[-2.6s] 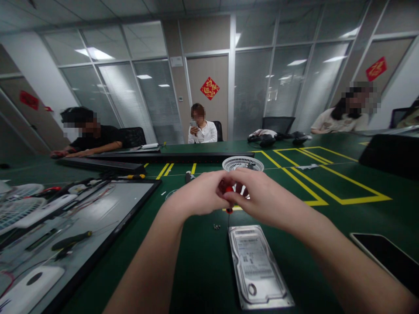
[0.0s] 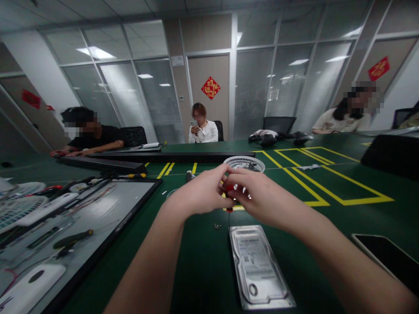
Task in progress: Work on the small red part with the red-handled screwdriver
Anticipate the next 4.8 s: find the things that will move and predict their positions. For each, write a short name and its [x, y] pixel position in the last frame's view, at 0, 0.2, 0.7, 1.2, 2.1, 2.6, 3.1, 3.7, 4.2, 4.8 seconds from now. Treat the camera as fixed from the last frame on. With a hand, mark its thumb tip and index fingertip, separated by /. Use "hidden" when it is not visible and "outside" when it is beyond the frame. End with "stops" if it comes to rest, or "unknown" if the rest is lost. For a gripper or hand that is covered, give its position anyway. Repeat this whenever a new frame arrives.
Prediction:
left hand: [233, 205]/[237, 183] [232, 204]/[233, 189] [232, 205]/[237, 195] [232, 205]/[236, 193] [233, 207]/[235, 193] [233, 209]/[235, 192] [235, 209]/[233, 192] [234, 208]/[235, 191] [236, 209]/[236, 192] [232, 204]/[233, 190]

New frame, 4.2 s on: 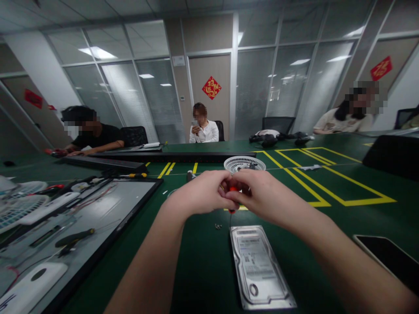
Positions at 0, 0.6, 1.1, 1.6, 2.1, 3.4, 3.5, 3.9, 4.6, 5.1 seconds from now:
left hand: [236, 209]/[236, 192] [233, 204]/[233, 190] stops

